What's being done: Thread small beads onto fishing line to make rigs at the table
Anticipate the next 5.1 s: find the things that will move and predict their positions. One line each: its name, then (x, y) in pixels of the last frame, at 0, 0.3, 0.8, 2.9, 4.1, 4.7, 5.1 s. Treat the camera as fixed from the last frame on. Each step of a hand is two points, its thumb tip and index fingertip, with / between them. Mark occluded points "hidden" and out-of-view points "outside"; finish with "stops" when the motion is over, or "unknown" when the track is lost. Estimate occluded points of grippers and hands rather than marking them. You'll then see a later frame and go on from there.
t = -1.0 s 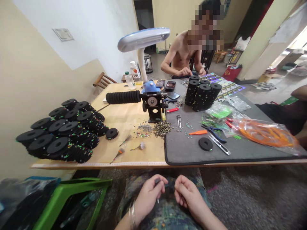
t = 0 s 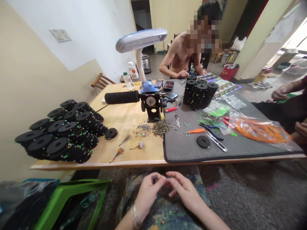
gray bead-stopper bundle with white stem: (155, 182) (153, 182) (152, 182) (152, 154) stops
left hand: (167, 177)/(164, 184) (165, 177)/(164, 183) (163, 176)/(161, 184) (154, 136)/(156, 137) (174, 170)/(174, 173) (171, 183)/(171, 185) (177, 189)/(176, 189)
right hand: (170, 178)/(166, 175) (166, 181)/(166, 183) (178, 170)/(173, 165) (175, 171)/(176, 177) (204, 165)/(205, 167) (224, 165)/(226, 166) (240, 171)/(240, 172)

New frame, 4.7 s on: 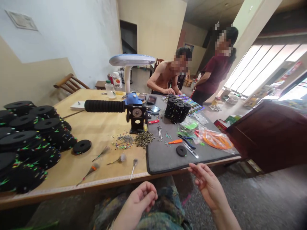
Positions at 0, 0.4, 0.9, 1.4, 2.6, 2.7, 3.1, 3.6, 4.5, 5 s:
left hand: (157, 191)/(155, 195) (162, 196)/(159, 198) (169, 194)/(166, 197) (179, 177)/(175, 178) (186, 115)/(181, 114) (188, 126)/(182, 125) (185, 149)/(179, 150) (177, 154)/(173, 156) (175, 171)/(171, 173) (174, 182)/(171, 183)
right hand: (197, 167)/(198, 168) (207, 169)/(207, 170) (210, 172)/(210, 174) (213, 176)/(212, 178) unknown

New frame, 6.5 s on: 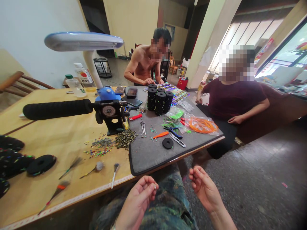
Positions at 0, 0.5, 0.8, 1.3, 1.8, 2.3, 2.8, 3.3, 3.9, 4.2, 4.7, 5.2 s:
right hand: (196, 170)/(196, 170) (167, 183)/(169, 188) (156, 192)/(157, 198) (154, 200)/(154, 206) (153, 197)/(155, 203) (152, 197)/(154, 202) (152, 196)/(154, 201) (152, 197)/(154, 202) (152, 196)/(154, 201) (152, 196)/(154, 201) (152, 189)/(155, 196) (155, 185)/(155, 191)

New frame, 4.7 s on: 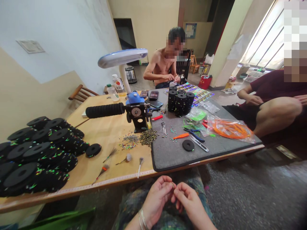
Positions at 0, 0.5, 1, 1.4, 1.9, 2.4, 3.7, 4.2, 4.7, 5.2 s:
left hand: (173, 183)/(171, 182) (176, 184)/(173, 181) (177, 185)/(175, 187) (168, 178)/(167, 182) (154, 180)/(154, 185) (126, 174)/(127, 179) (141, 175)/(144, 178) (143, 184)/(146, 186) (148, 175)/(150, 179) (141, 163)/(142, 156)
right hand: (172, 188)/(175, 196) (175, 185)/(175, 191) (175, 184)/(177, 193) (171, 190)/(172, 195) (173, 184)/(173, 188) (171, 158)/(171, 161) unknown

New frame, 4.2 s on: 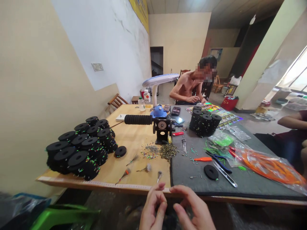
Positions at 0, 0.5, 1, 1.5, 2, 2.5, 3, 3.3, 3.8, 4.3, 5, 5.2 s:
gray bead-stopper bundle with white stem: (159, 176) (159, 176) (160, 175) (166, 192) (171, 202) (171, 204) (169, 204) (166, 206) (165, 204) (170, 208) stops
left hand: (165, 202)/(166, 206) (169, 194)/(169, 199) (159, 178)/(161, 171) (172, 192)/(168, 193) (176, 199)/(171, 204) (180, 201)/(173, 207) (177, 201)/(174, 205) (174, 201)/(171, 205) (174, 201)/(171, 205) (178, 203)/(173, 208) stops
right hand: (178, 210)/(175, 194) (172, 202)/(172, 209) (181, 185)/(182, 193) (179, 188)/(180, 197) (174, 194)/(176, 202) (172, 196)/(175, 204) (175, 197)/(178, 205) (176, 203)/(179, 213) (176, 204)/(178, 213) (173, 200)/(174, 207) (174, 197)/(177, 204) (174, 199)/(175, 206)

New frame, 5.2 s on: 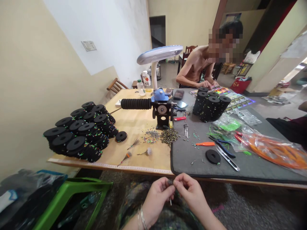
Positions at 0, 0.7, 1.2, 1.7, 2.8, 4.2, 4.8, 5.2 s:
gray bead-stopper bundle with white stem: (170, 187) (170, 187) (168, 185) (167, 184) (167, 182) (170, 184) (168, 183) (167, 181)
left hand: (178, 185)/(172, 190) (177, 183)/(173, 187) (174, 181)/(171, 185) (173, 179)/(171, 184) (172, 180)/(172, 184) (175, 182)/(174, 186) (174, 179)/(173, 184) (173, 178)/(173, 183)
right hand: (173, 181)/(175, 187) (175, 181)/(177, 187) (176, 184)/(179, 192) (176, 186)/(178, 192) (176, 185)/(180, 191) (174, 179)/(176, 184) (174, 178)/(176, 184) (173, 181)/(173, 178)

